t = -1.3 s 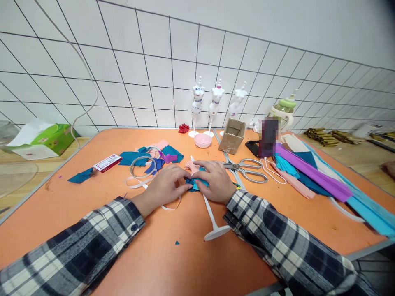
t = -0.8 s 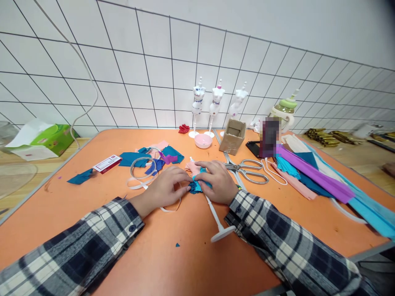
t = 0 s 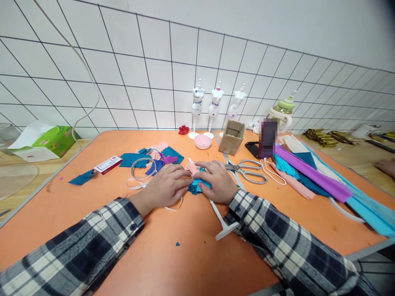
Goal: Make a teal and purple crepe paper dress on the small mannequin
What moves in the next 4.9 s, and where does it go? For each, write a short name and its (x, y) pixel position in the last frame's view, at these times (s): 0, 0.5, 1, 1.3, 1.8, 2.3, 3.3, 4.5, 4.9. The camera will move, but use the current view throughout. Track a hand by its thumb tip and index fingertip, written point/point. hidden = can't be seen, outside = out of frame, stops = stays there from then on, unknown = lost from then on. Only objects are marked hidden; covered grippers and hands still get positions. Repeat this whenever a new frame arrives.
small mannequin with pink and teal paper dress: (198, 186) (194, 180) (195, 164) (198, 168) (192, 171) (192, 171) (193, 176) (197, 181) (197, 181)
left hand: (185, 186)/(194, 183) (181, 168)/(181, 172) (179, 160)/(190, 149) (190, 171)/(187, 150) (181, 177)/(191, 153) (188, 172)/(185, 153) (191, 182)/(192, 167) (195, 191)/(194, 183) (195, 192)/(195, 182)
right hand: (201, 181)/(197, 176) (204, 198)/(214, 207) (189, 189)/(196, 198) (188, 190)/(191, 198) (188, 189)/(194, 196) (186, 191)/(192, 198) (199, 177)/(201, 178) (202, 173)/(201, 166) (201, 175)/(200, 170)

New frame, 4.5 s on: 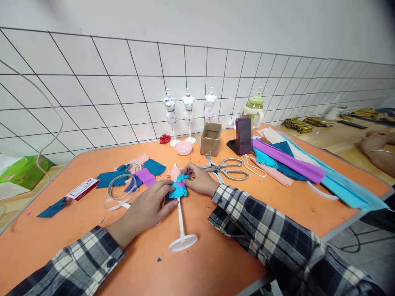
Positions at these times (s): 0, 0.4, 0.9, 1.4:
right hand: (184, 181)/(182, 174) (183, 183)/(182, 178) (179, 185)/(177, 172) (181, 180)/(178, 167)

